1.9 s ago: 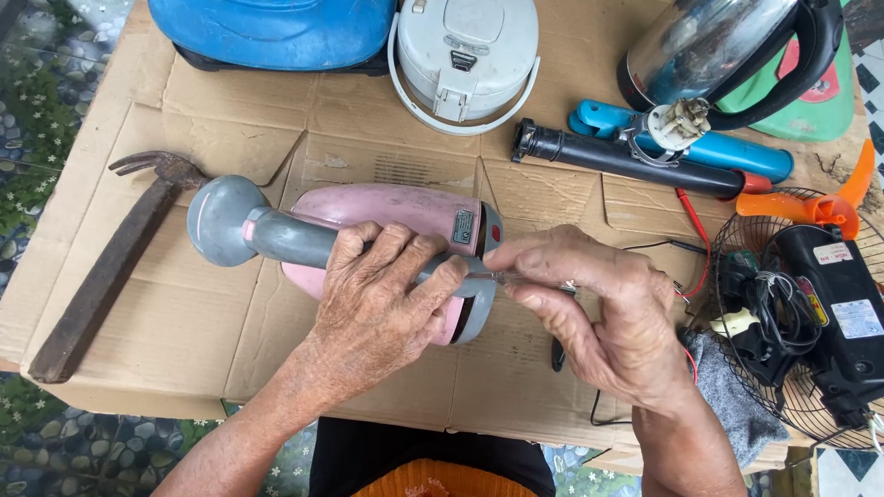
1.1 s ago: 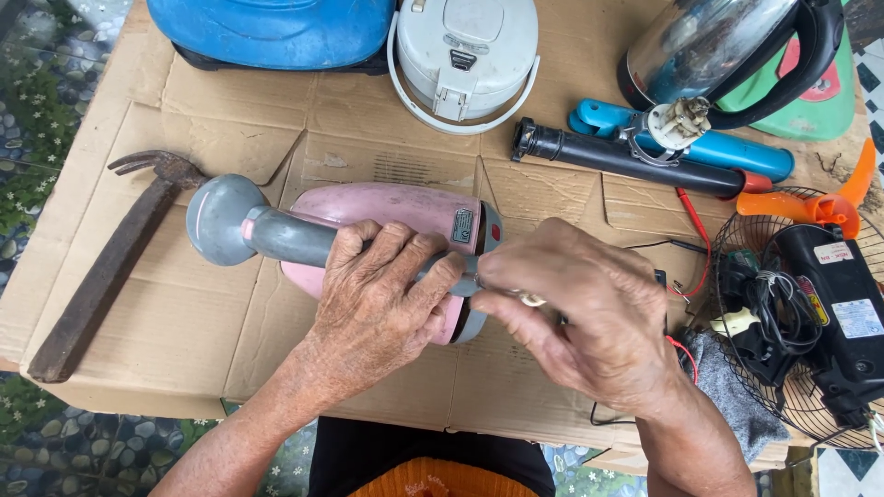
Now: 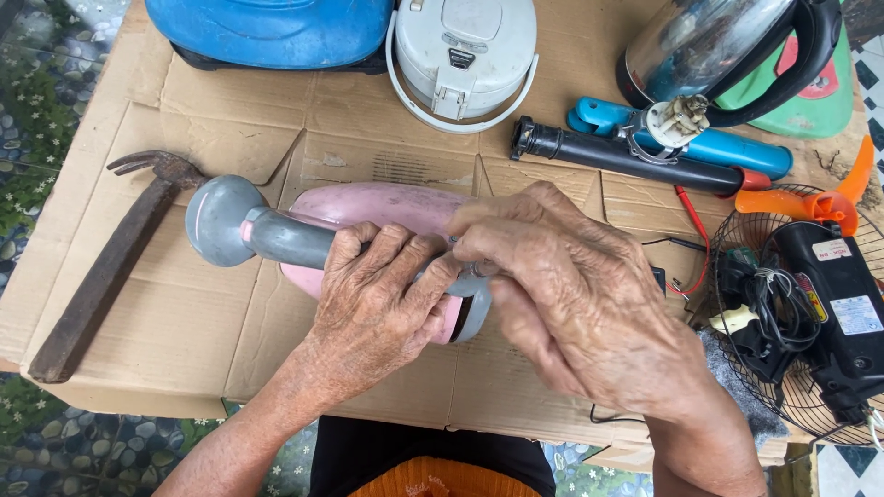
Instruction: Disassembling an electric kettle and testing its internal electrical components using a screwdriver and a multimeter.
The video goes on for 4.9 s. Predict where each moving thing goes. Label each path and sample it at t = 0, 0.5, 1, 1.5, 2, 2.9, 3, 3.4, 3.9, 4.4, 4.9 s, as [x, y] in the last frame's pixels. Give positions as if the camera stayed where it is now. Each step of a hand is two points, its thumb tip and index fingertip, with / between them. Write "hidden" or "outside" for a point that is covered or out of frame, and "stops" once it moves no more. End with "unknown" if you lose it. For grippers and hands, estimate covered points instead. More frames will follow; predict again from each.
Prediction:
tester screwdriver with brass cap: [479, 269] [488, 277] [495, 284] [482, 286] [483, 300] [464, 281] [471, 266] [472, 302] [479, 278] [485, 258] [494, 287]
round gray kettle bottom cover: [475, 297] [469, 314] [477, 273] [477, 273] [484, 237] [470, 315] [468, 324] [481, 270] [471, 309] [471, 312] [478, 292]
left hand: [425, 288]/[456, 254] [435, 275]/[451, 258] [442, 278]/[461, 251] [436, 281]/[452, 258] [437, 281]/[449, 261] [459, 293]/[441, 266] [427, 281]/[443, 264] [459, 285]/[446, 258] [431, 275]/[444, 258] [438, 273]/[445, 255] [433, 277]/[451, 252]
right hand: [493, 276]/[456, 239] [460, 266]/[441, 260] [437, 300]/[466, 264] [439, 314]/[448, 264] [458, 299]/[449, 293] [417, 303]/[440, 264] [420, 279]/[456, 236] [451, 322]/[430, 286] [458, 297]/[422, 237] [450, 270]/[477, 232] [467, 313]/[467, 260]

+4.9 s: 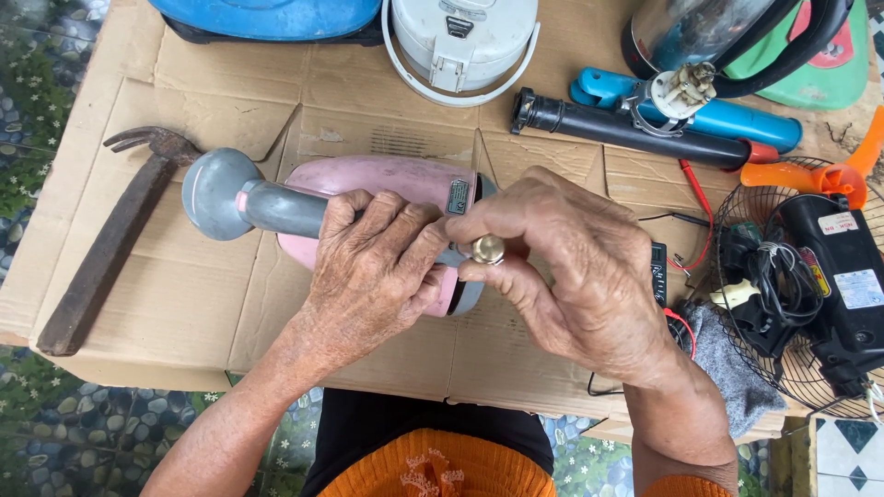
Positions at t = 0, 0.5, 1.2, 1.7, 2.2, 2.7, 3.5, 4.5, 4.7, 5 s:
pink electric kettle with gray handle: [359, 229] [356, 230] [361, 235] [360, 237] [336, 248] [321, 261] [324, 256] [335, 265] [336, 266] [342, 266]
tester screwdriver with brass cap: [483, 250] [488, 225] [734, 267] [523, 263] [488, 314] [483, 304] hidden [449, 341] [448, 340] [453, 328]
round gray kettle bottom cover: [472, 262] [467, 271] [479, 251] [471, 250] [444, 249] [421, 263] [404, 257] [422, 266] [425, 266] [434, 269]
left hand: [428, 249]/[445, 222] [430, 256]/[448, 221] [430, 266]/[444, 232] [412, 266]/[414, 224] [364, 313]/[356, 246] [323, 336]/[303, 281] [330, 332]/[300, 277] [350, 341]/[338, 281] [353, 343]/[340, 279] [371, 348]/[359, 282]
right hand: [456, 276]/[457, 224] [445, 257]/[463, 193] [735, 267]/[743, 223] [502, 252]/[500, 236] [466, 269]/[452, 246] [459, 315]/[482, 255] [417, 353]/[433, 296] [399, 358]/[425, 305] [399, 361]/[426, 308] [400, 360]/[439, 301]

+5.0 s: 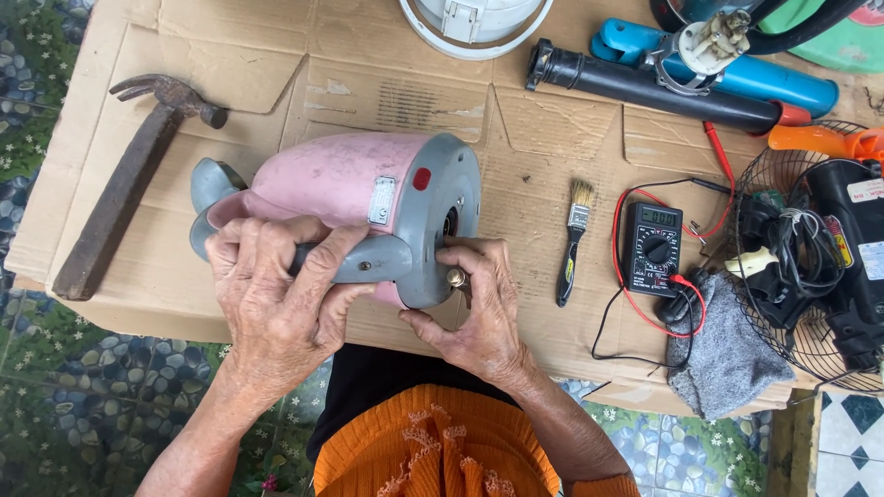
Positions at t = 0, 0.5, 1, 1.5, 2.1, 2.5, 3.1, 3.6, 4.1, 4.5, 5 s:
pink electric kettle with gray handle: [345, 211] [354, 198] [367, 192] [387, 206] [375, 196] [374, 192] [378, 200] [415, 221] [423, 231] [420, 228] [432, 223]
tester screwdriver with brass cap: [457, 282] [455, 268] [489, 240] [519, 183] [515, 140] [522, 141] [525, 163] [527, 201] [537, 214] [536, 206] [546, 195]
round gray kettle bottom cover: [439, 221] [446, 213] [453, 186] [467, 159] [463, 134] [465, 132] [471, 147] [466, 191] [479, 199] [487, 194] [501, 186]
left hand: [372, 289]/[361, 225] [412, 286]/[371, 210] [435, 270]/[389, 162] [420, 185]/[437, 79] [404, 167]/[451, 103] [394, 142]/[444, 103] [399, 181]/[445, 129] [330, 243]/[454, 193] [399, 249]/[474, 208] [501, 292]/[495, 166] [517, 287]/[511, 163]
right hand: [403, 312]/[443, 253] [409, 295]/[448, 244] [444, 283]/[468, 209] [470, 235]/[480, 159] [460, 203]/[471, 132] [472, 203]/[477, 138] [476, 227]/[471, 150] [485, 294]/[478, 168] [492, 295]/[495, 182] [494, 290]/[502, 183] [506, 277]/[516, 176]

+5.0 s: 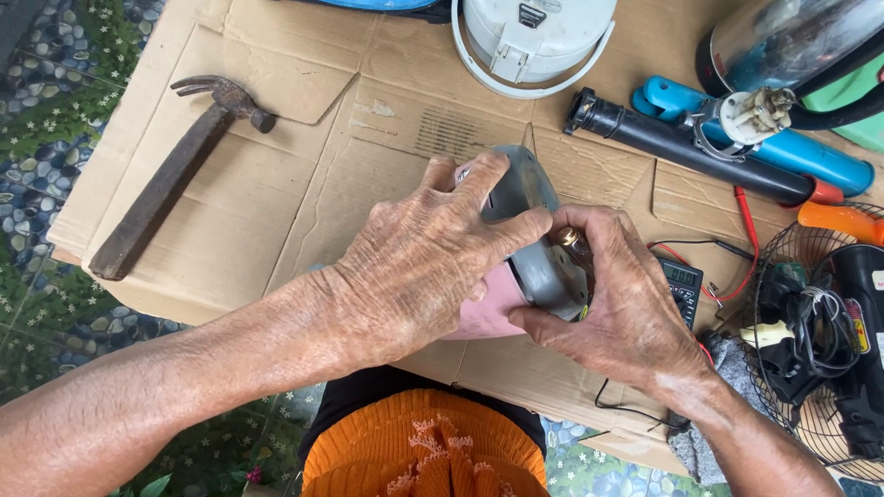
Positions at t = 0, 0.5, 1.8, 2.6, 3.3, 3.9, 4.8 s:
pink electric kettle with gray handle: [463, 260] [468, 253] [365, 197] [364, 211] [359, 208] [364, 200] [364, 198]
tester screwdriver with brass cap: [576, 248] [589, 235] [506, 240] [499, 240] [493, 241] [560, 291] [471, 287]
round gray kettle bottom cover: [535, 235] [554, 227] [451, 259] [445, 267] [445, 265] [456, 250] [440, 264]
left hand: [538, 336]/[548, 217] [551, 327]/[567, 208] [417, 240]/[467, 223] [431, 232]/[441, 180] [418, 283]/[377, 224] [423, 270]/[406, 220] [422, 270]/[407, 215]
right hand: [527, 320]/[549, 225] [533, 305]/[560, 220] [463, 266]/[487, 212] [450, 275]/[460, 225] [452, 273]/[462, 221] [563, 328]/[544, 284] [444, 318]/[430, 285]

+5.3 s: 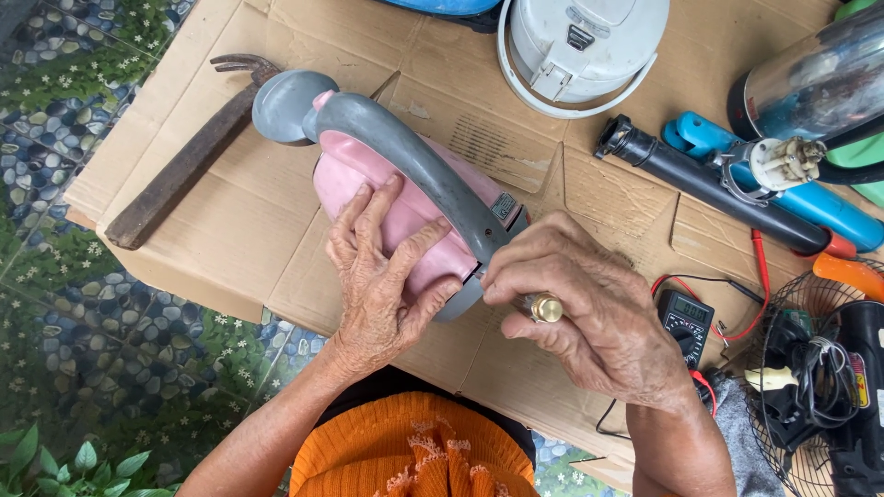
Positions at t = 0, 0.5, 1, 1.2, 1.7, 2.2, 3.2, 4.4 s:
pink electric kettle with gray handle: [409, 204] [402, 207] [404, 201] [404, 202] [402, 201] [405, 207] [389, 220] [407, 224]
tester screwdriver with brass cap: [537, 305] [435, 203] [387, 185] [374, 189] [363, 204] [680, 228] [539, 254] [547, 259]
round gray kettle bottom cover: [477, 279] [460, 306] [505, 242] [520, 219] [518, 222] [489, 271] [461, 287] [422, 267]
left hand: [457, 284]/[446, 224] [454, 286]/[418, 220] [495, 309]/[434, 204] [497, 287]/[426, 216] [468, 274]/[417, 228] [476, 303]/[413, 236] [453, 311]/[369, 261] [385, 271]/[319, 196]
right hand: [511, 328]/[489, 296] [406, 224]/[435, 216] [365, 210]/[412, 189] [365, 212]/[400, 194] [350, 221]/[374, 172] [554, 177]/[543, 181] [490, 264]/[501, 227] [475, 246]/[510, 209]

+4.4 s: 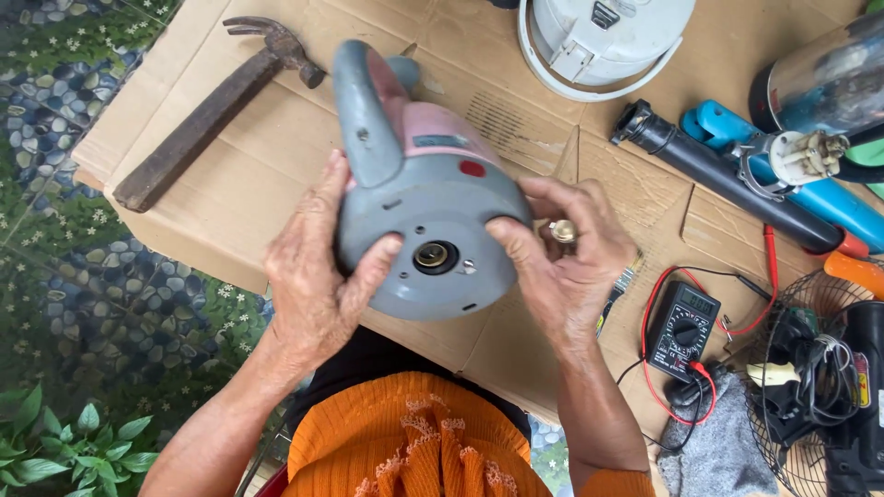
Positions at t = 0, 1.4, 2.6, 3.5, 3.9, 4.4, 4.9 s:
pink electric kettle with gray handle: [421, 193] [483, 191] [490, 186] [483, 191] [483, 191] [478, 193] [493, 195]
tester screwdriver with brass cap: [562, 236] [594, 240] [597, 243] [604, 241] [607, 247] [589, 249] [591, 249]
round gray kettle bottom cover: [434, 239] [495, 230] [496, 224] [494, 229] [495, 233] [489, 237] [502, 238]
left hand: [396, 240]/[333, 160] [462, 222]/[415, 128] [461, 203]/[434, 113] [451, 226]/[436, 162] [444, 235]/[442, 177] [430, 240]/[429, 185] [411, 230]/[443, 187]
right hand: [489, 220]/[526, 184] [538, 214]/[579, 185] [536, 223]/[588, 196] [549, 220]/[580, 198] [547, 226]/[579, 203] [523, 243]/[581, 191] [517, 239]/[595, 181]

